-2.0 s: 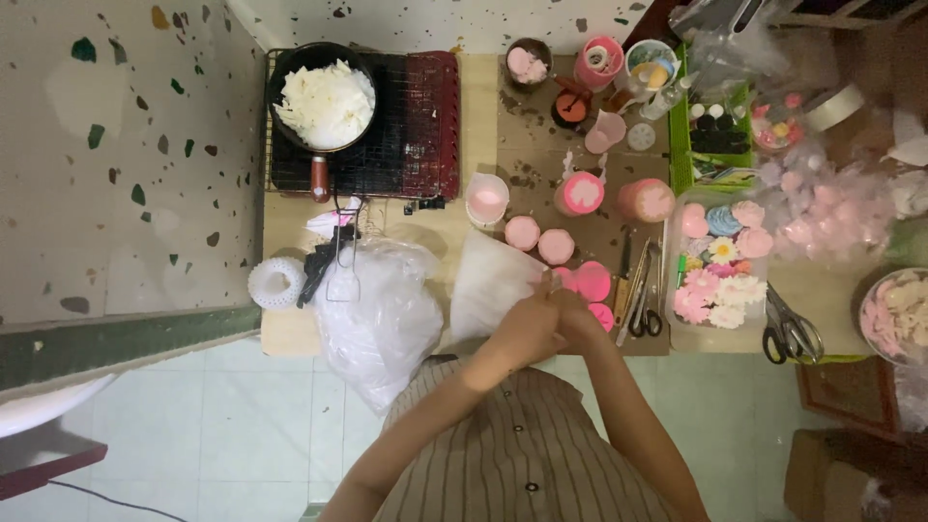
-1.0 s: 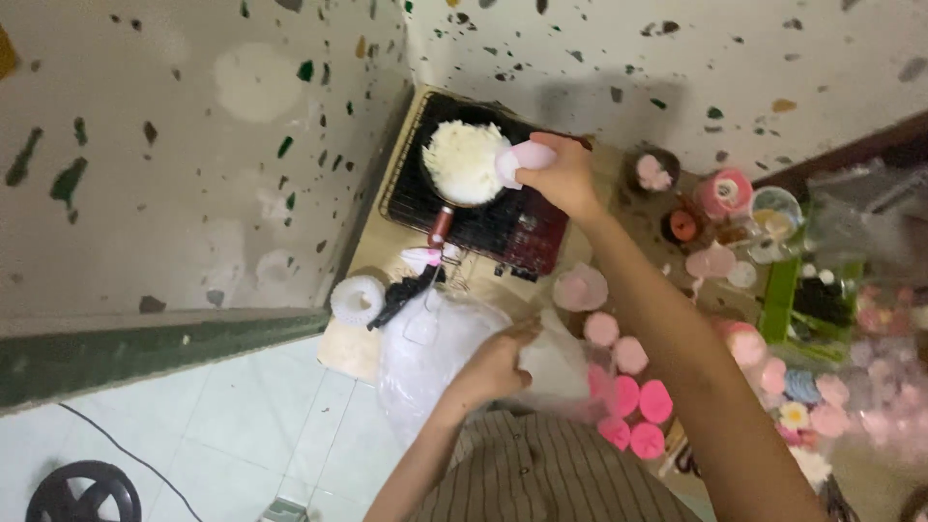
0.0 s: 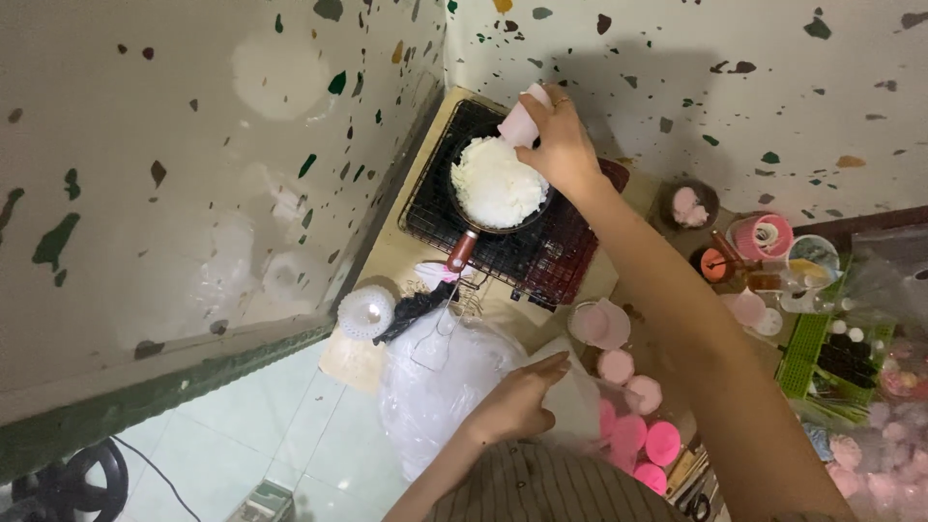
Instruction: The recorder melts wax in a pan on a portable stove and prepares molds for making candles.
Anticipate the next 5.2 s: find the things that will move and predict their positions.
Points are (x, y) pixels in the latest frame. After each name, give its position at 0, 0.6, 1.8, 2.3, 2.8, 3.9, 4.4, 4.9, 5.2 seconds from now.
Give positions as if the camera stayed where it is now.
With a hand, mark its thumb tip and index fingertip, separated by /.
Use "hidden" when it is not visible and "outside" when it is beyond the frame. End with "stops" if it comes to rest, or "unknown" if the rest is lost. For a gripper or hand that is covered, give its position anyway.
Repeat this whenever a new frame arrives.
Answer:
small translucent plastic cup: (525, 117) (522, 148) (675, 241) (684, 281) stops
small clear bag of white wax granules: (571, 394) (573, 396) (591, 400) (612, 447) (581, 455) (552, 424) (553, 421) (559, 420) (568, 432)
left hand: (541, 415)/(564, 366) (548, 419)/(571, 366) (553, 418)/(584, 365) (601, 504)/(614, 452) (539, 518)/(541, 515) (506, 457)/(519, 434) (517, 430)/(512, 437) (514, 433)/(533, 412) (528, 439)/(522, 431)
right hand: (519, 153)/(524, 97) (524, 187)/(514, 137) (670, 241)/(665, 238) (679, 383)/(671, 360) (686, 445)/(682, 431) (634, 442)/(614, 418) (641, 429)/(629, 418) (625, 433)/(616, 416) (629, 452)/(631, 448)

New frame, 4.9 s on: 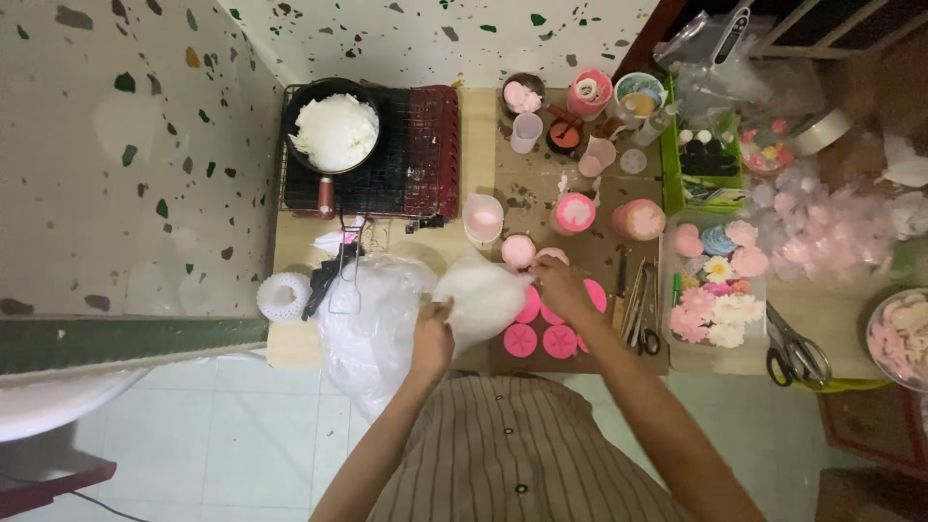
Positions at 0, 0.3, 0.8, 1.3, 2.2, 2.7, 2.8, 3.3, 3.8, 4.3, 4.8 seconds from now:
left hand: (443, 324)/(452, 299) (452, 320)/(447, 317) (496, 289)/(487, 292) (486, 299)/(477, 299) (486, 298)/(489, 294) (458, 287)/(467, 284) (476, 291)/(481, 288) (494, 299)/(492, 295) (498, 301)/(494, 296) (494, 294)/(496, 292) (358, 215)/(330, 212)
right hand: (543, 282)/(530, 273) (539, 288)/(540, 286) (486, 310)/(482, 297) (493, 290)/(503, 281) (494, 305)/(489, 301) (510, 307)/(507, 305) (501, 295)/(498, 284) (504, 292)/(512, 283) (505, 303)/(504, 294) stops

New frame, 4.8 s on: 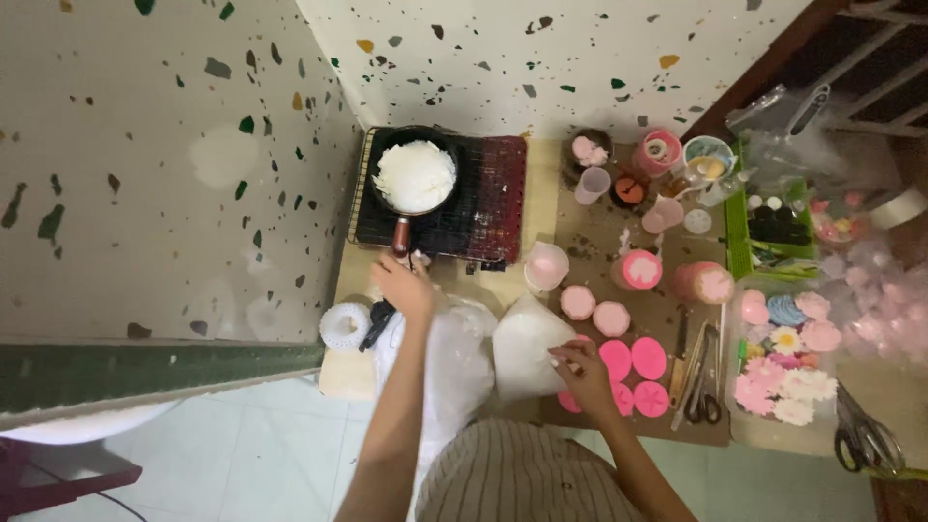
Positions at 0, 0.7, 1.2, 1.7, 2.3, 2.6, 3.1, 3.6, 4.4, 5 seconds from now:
small clear bag of white wax granules: (529, 348) (533, 345) (531, 346) (531, 347) (531, 349) (532, 353) (578, 362) outside outside outside
large crumpled white plastic bag: (450, 362) (450, 362) (450, 362) (450, 362) (435, 369) (433, 376) (447, 404) (486, 479) outside outside
left hand: (420, 257)/(393, 252) (404, 242)/(392, 244) (406, 245)/(394, 244) (394, 291)/(380, 290) (435, 407)/(379, 412) (425, 418)/(418, 401) (438, 455)/(437, 429) outside/(451, 489) outside outside
right hand: (555, 364)/(551, 350) (554, 370)/(551, 354) (551, 371)/(551, 351) (544, 370)/(553, 344) (547, 363)/(549, 348) (554, 361)/(556, 348) (611, 377)/(613, 362) outside outside outside

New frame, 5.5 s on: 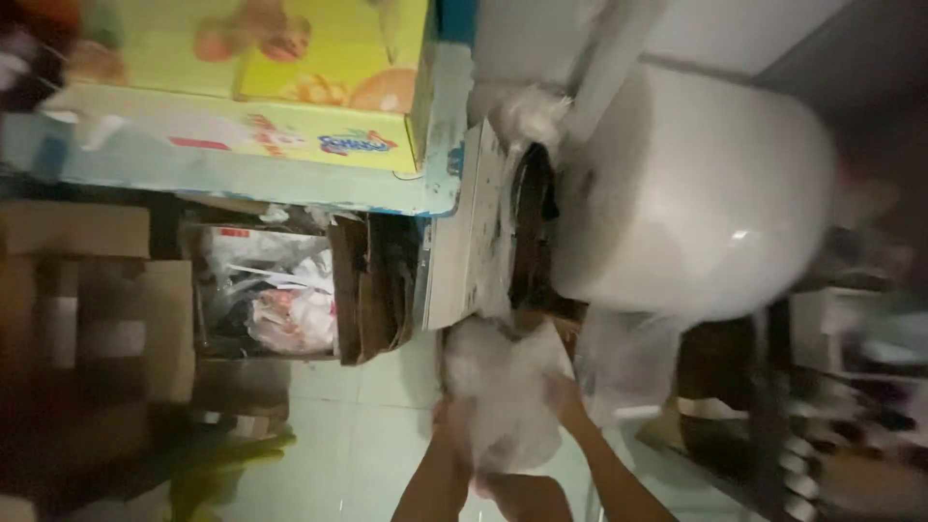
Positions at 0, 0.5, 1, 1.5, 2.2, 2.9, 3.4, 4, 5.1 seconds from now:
small clear bag of white wax granules: (545, 357) (551, 376) (520, 431) hidden hidden hidden hidden hidden hidden
large crumpled white plastic bag: (480, 474) (502, 398) (448, 397) (448, 397) hidden hidden hidden hidden hidden
right hand: (544, 391)/(542, 380) (549, 411)/(552, 392) (419, 498)/(406, 463) outside outside outside outside outside outside

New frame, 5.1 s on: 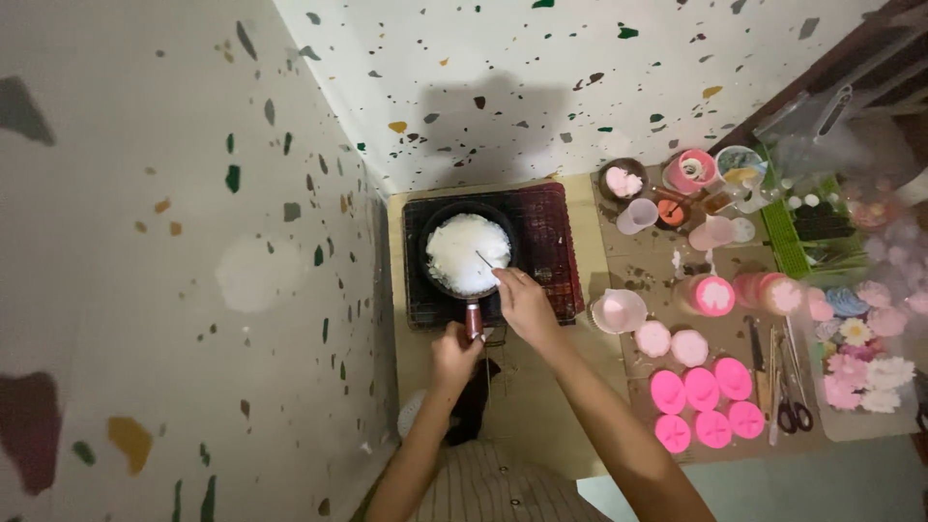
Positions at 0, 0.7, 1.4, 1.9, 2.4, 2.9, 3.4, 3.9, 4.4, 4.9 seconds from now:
long metal spoon: (486, 262) (494, 246) (468, 265) (459, 271) (468, 256) (490, 252) (499, 260) (492, 263) (517, 264) (520, 265)
right hand: (501, 282)/(495, 271) (511, 270)/(507, 261) (483, 286)/(479, 275) (473, 291)/(469, 281) (485, 283)/(479, 273) (507, 274)/(501, 264) (515, 280)/(511, 271) (521, 294)/(514, 282) (556, 280)/(548, 274) (568, 283)/(560, 280)

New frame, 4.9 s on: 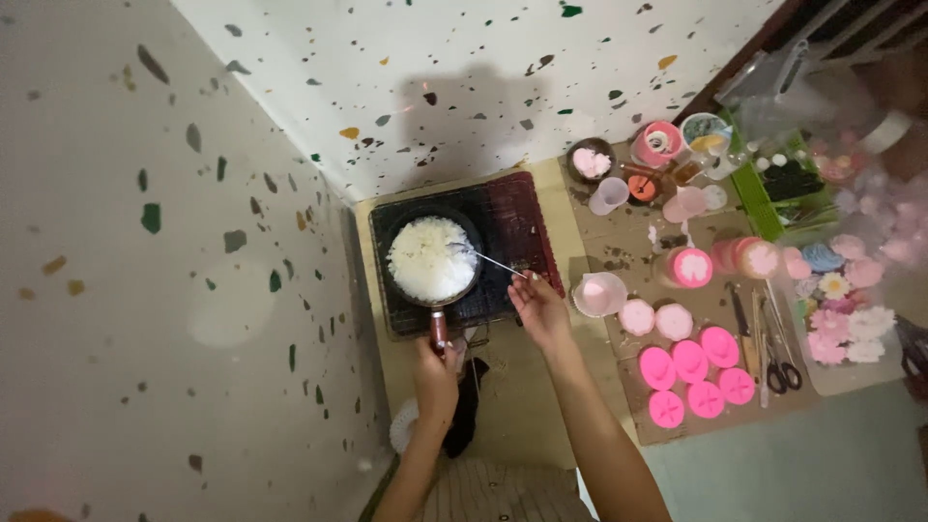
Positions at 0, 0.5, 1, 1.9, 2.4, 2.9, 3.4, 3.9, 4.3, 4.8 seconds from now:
long metal spoon: (490, 261) (617, 313) (606, 309) (574, 354) (574, 354) (574, 354) hidden hidden hidden hidden
clear pouring cup with pale pink wax residue: (599, 294) (599, 294) (599, 294) (578, 343) (584, 338) (584, 338) hidden hidden hidden hidden
round pink silicone mold filled with wax: (692, 267) (692, 267) (692, 267) (692, 267) (699, 255) (705, 266) (625, 344) (617, 362) (611, 368) (603, 386)
left hand: (448, 343)/(440, 346) (435, 341)/(432, 351) (457, 340)/(447, 328) (458, 335)/(468, 322) unknown
right hand: (539, 274)/(530, 272) (647, 336)/(634, 332) (615, 340)/(628, 328) (582, 364)/(598, 341) (682, 265)/(734, 238) (683, 279)/(760, 247) (671, 399)/(685, 378) (658, 402)/(637, 370) (639, 414)/(636, 378) (665, 403)/(641, 384)

